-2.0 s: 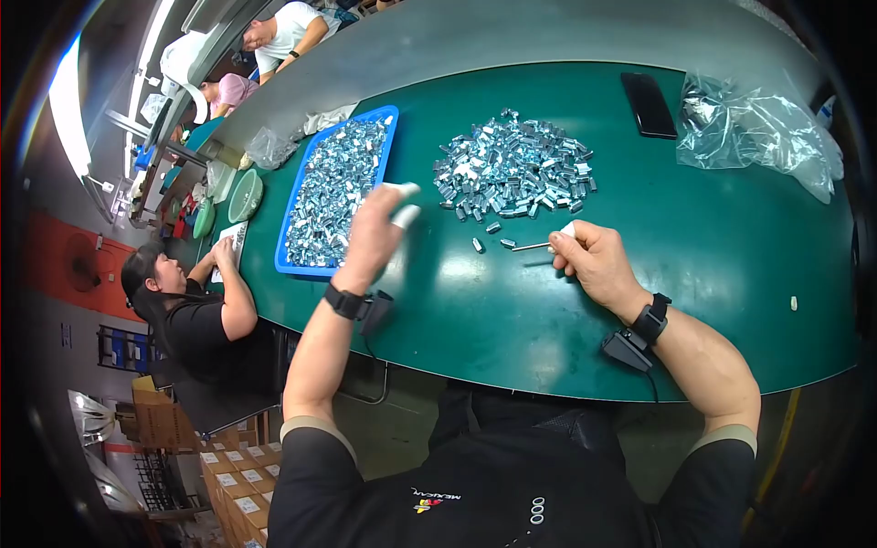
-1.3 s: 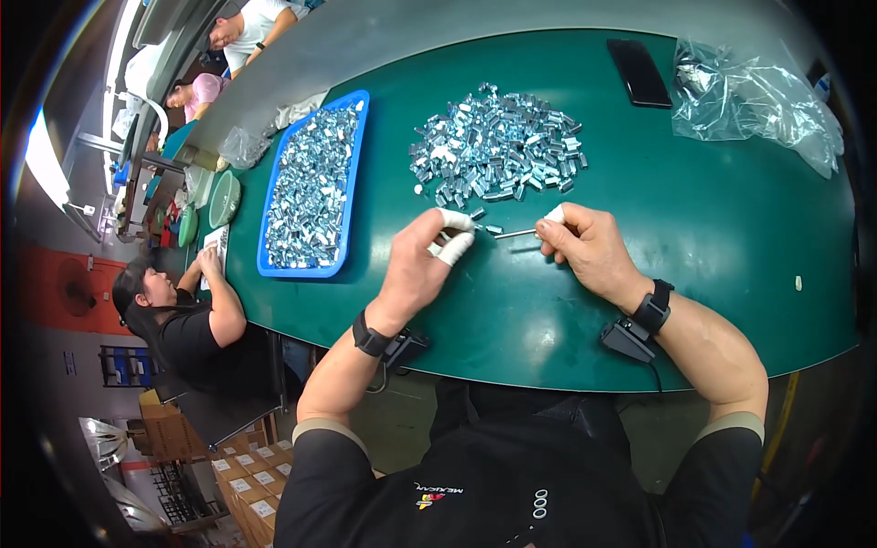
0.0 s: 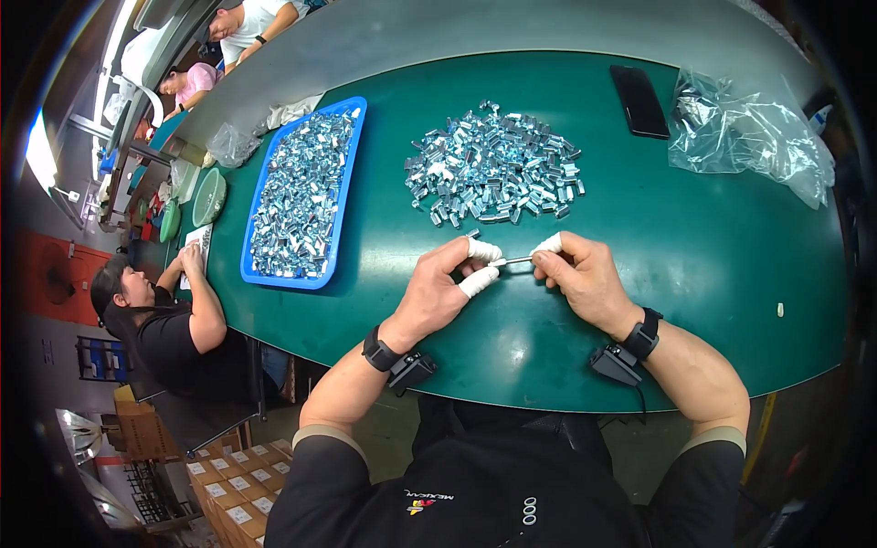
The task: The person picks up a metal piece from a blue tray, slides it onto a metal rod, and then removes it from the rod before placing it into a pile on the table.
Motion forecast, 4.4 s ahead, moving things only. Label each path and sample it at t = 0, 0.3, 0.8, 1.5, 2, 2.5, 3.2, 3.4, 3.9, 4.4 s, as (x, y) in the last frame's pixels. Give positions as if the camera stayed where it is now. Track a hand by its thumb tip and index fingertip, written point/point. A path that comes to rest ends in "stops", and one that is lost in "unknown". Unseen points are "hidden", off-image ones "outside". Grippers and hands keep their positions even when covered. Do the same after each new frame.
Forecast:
thin metal rod tool: (519, 259) (518, 262) (522, 276) (518, 241) (530, 246) (533, 245) (523, 259) (522, 260) (523, 252) (523, 249)
small silver metal piece: (497, 263) (500, 266) (512, 276) hidden hidden hidden hidden hidden hidden hidden
left hand: (491, 276)/(493, 260) (494, 275)/(493, 261) (505, 281)/(504, 267) (352, 198)/(347, 188) (424, 210)/(418, 199) (336, 195)/(330, 193) (345, 158)/(342, 154) (335, 152)/(330, 149) (328, 227)/(319, 225) (464, 254)/(464, 239)
right hand: (536, 256)/(535, 266) (534, 256)/(534, 268) (527, 267)/(540, 290) (544, 233)/(544, 261) (547, 233)/(549, 259) (554, 236)/(554, 262) (546, 250)/(548, 275) (546, 252)/(547, 274) (544, 246)/(545, 268) (547, 243)/(547, 265)

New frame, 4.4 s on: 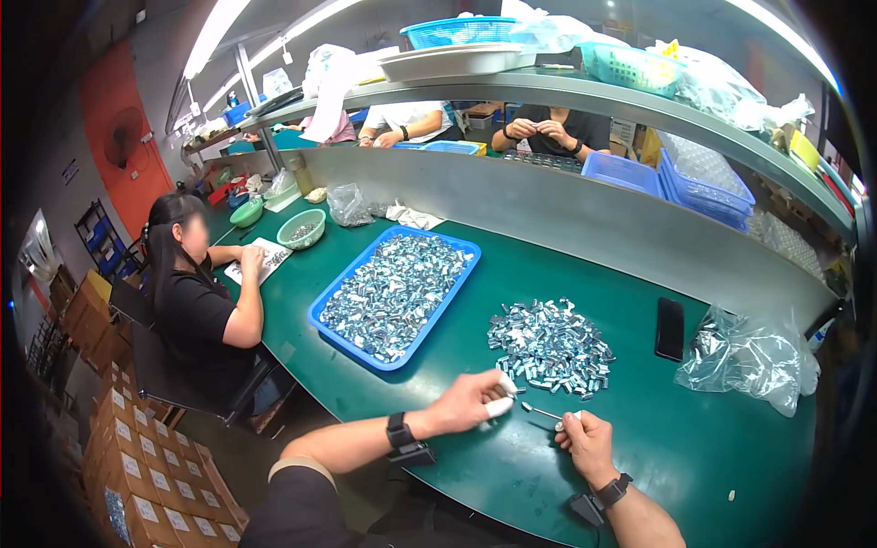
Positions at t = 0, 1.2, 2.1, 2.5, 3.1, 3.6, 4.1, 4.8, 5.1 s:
small silver metal piece: hidden hidden hidden hidden hidden (489, 331) (531, 390) (535, 407) (543, 415)
left hand: (508, 401)/(512, 391) (534, 424)/(539, 414) (538, 422)/(543, 414) (535, 430)/(540, 423) (428, 295)/(429, 282) (484, 343)/(485, 333) (526, 390)/(529, 381) (529, 410)/(536, 398) (538, 419)/(544, 409)
right hand: (567, 415)/(559, 430) (552, 428)/(547, 436) (560, 418)/(557, 428) (557, 424)/(553, 444) (569, 408)/(562, 428) (564, 413)/(559, 425) stops

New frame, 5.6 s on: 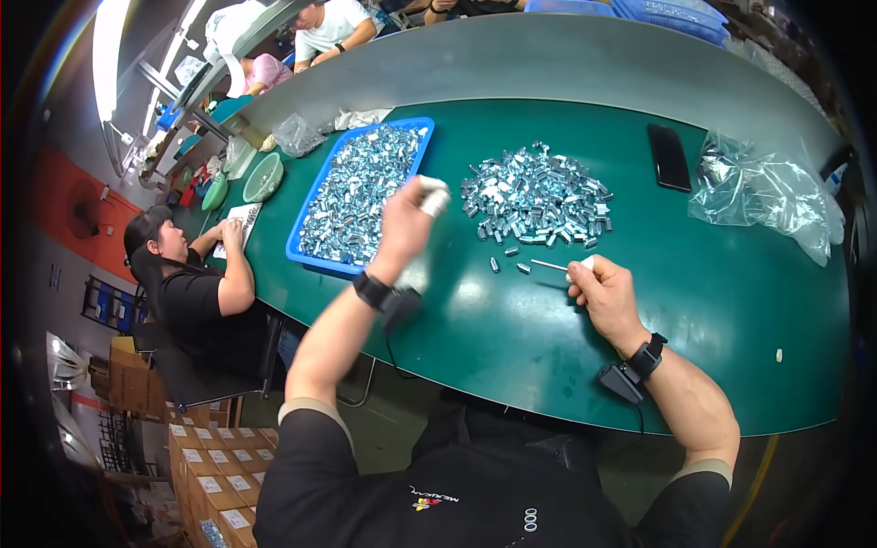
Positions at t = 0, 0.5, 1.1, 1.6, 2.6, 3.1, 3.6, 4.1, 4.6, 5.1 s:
thin metal rod tool: (551, 266) (546, 270) (539, 273) (539, 277) (544, 267) (542, 273) (535, 270) (548, 278) (551, 280) (558, 288)
small silver metal piece: hidden (469, 204) (462, 251) (523, 273) hidden hidden hidden hidden hidden hidden
small silver metal piece: hidden hidden hidden hidden hidden (452, 202) (515, 265) (532, 277) (540, 280) (552, 288)
left hand: (444, 197)/(444, 190) (458, 215)/(459, 199) (456, 259)/(456, 245) (519, 285)/(520, 272) (379, 159)/(376, 147) (449, 209)/(444, 200) (513, 277)/(503, 266) (531, 284)/(522, 271) (538, 286)/(534, 276) (551, 295)/(549, 284)
right hand: (572, 264)/(571, 281) (566, 268)/(566, 284) (558, 273)/(561, 289) (554, 279)/(558, 287) (565, 272)/(567, 283) (561, 277)/(564, 286) (555, 274)/(558, 282) (561, 278)/(564, 285) stops

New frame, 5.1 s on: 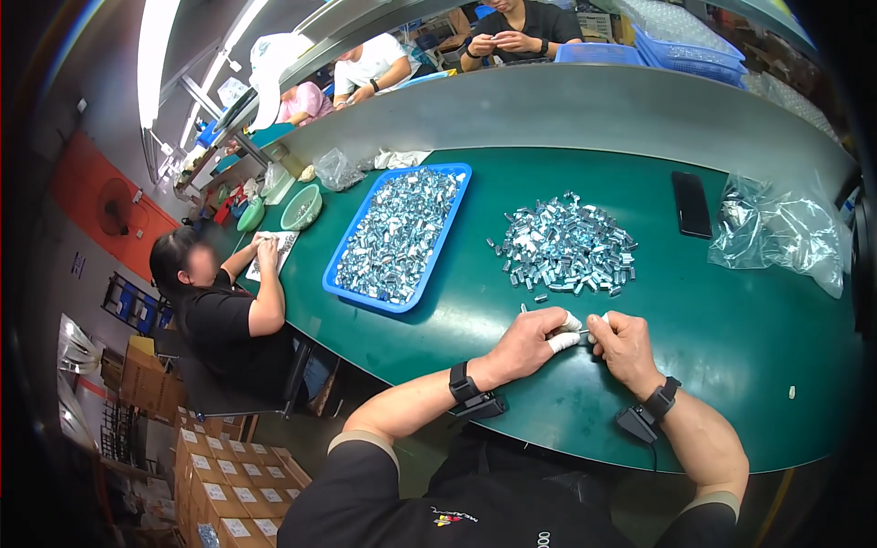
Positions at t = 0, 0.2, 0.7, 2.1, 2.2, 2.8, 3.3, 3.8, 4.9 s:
thin metal rod tool: (584, 332) (586, 320) (580, 320) (575, 310) (577, 308) (577, 315) (583, 327) (590, 303) (574, 314)
small silver metal piece: hidden hidden hidden (552, 305) (558, 305) (565, 316) (578, 327) hidden hidden
left hand: (577, 339)/(575, 328) (566, 330)/(564, 318) (431, 213)/(430, 200) (548, 304)/(549, 293) (555, 306)/(555, 296) (558, 321)/(563, 310) (572, 327)/(577, 319) (535, 282)/(537, 279) (495, 270)/(494, 259)
right hand: (589, 320)/(592, 340) (602, 306)/(602, 334) (601, 306)/(601, 333) (596, 307)/(593, 324) (595, 308)/(593, 322) (593, 313)/(589, 321) (589, 321)/(591, 344) (603, 310)/(601, 317) (594, 315)/(592, 320)

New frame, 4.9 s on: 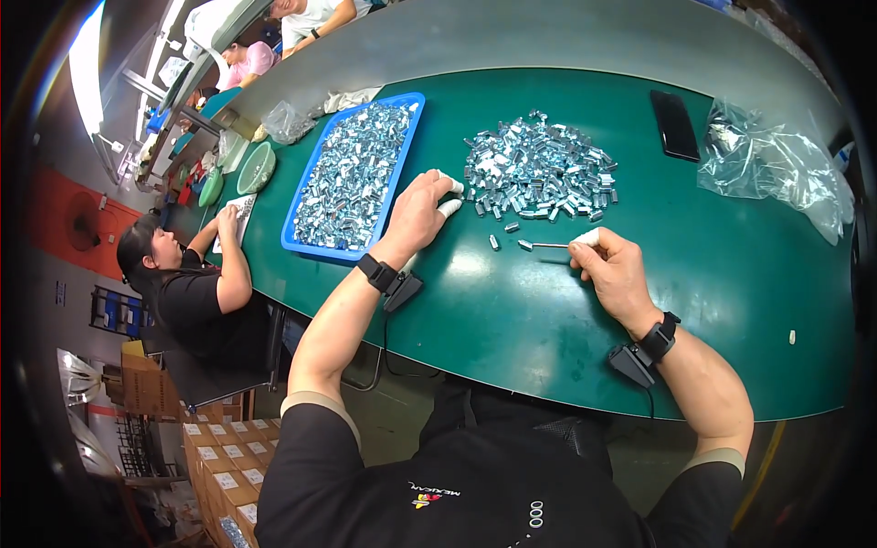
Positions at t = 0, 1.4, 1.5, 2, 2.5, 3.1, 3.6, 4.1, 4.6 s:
thin metal rod tool: (551, 245) (540, 263) (540, 261) (546, 266) (548, 275) (546, 257) (542, 258) (548, 245) (551, 269)
small silver metal piece: (465, 195) (522, 265) (522, 263) (533, 266) (542, 276) hidden hidden hidden hidden
small silver metal piece: hidden hidden hidden hidden hidden hidden (462, 151) (529, 246) (544, 268)
left hand: (459, 204)/(456, 191) (520, 279)/(521, 262) (519, 279)/(523, 261) (528, 279)/(534, 257) (543, 285)/(541, 271) (377, 145)/(373, 133) (461, 159)/(462, 147) (525, 256)/(523, 243) (543, 278)/(541, 266)
right hand: (573, 245)/(572, 251) (556, 260)/(561, 270) (556, 260)/(561, 269) (560, 266)/(565, 277) (552, 269)/(569, 289) (567, 248)/(568, 269) (564, 252)/(566, 270) (566, 246)/(565, 255) (557, 269)/(564, 277)

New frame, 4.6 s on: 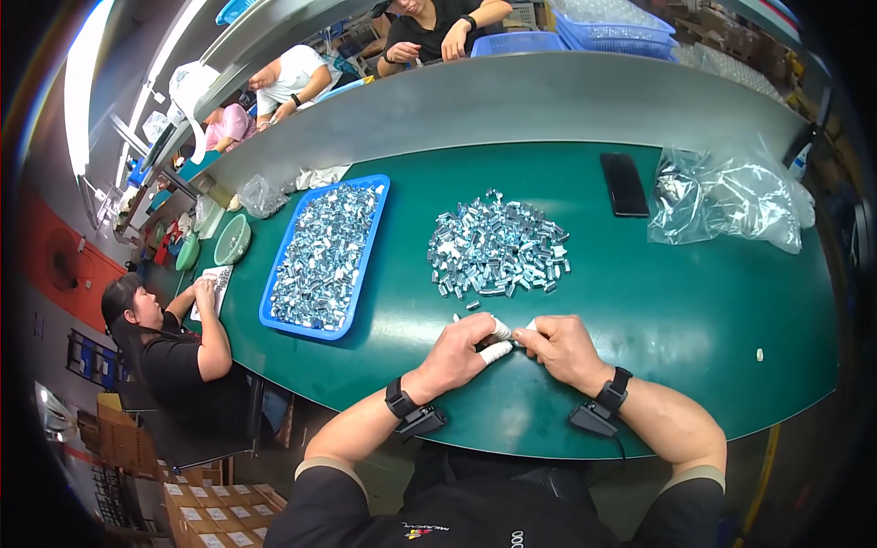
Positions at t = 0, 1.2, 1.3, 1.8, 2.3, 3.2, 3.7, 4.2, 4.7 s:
thin metal rod tool: (514, 338) (511, 317) (509, 318) (505, 323) (508, 322) (517, 322) (524, 329) (528, 338) (533, 337)
small silver metal piece: hidden hidden hidden (438, 211) (438, 218) (502, 324) (516, 331) (523, 339) (524, 336)
left hand: (507, 348)/(503, 337) (360, 235)/(359, 223) (351, 221)/(348, 208) (434, 212)/(433, 203) (434, 224)/(432, 218) (498, 328)/(498, 320) (510, 338)/(512, 326) (515, 349)/(520, 335) (516, 343)/(519, 331)
right hand: (519, 338)/(526, 345) (532, 305)/(534, 330) (529, 308)/(533, 333) (525, 312)/(535, 338) (526, 311)/(533, 334) (532, 316)/(533, 325) (534, 326)/(537, 338) (538, 331)/(538, 340) (541, 333)/(541, 341)

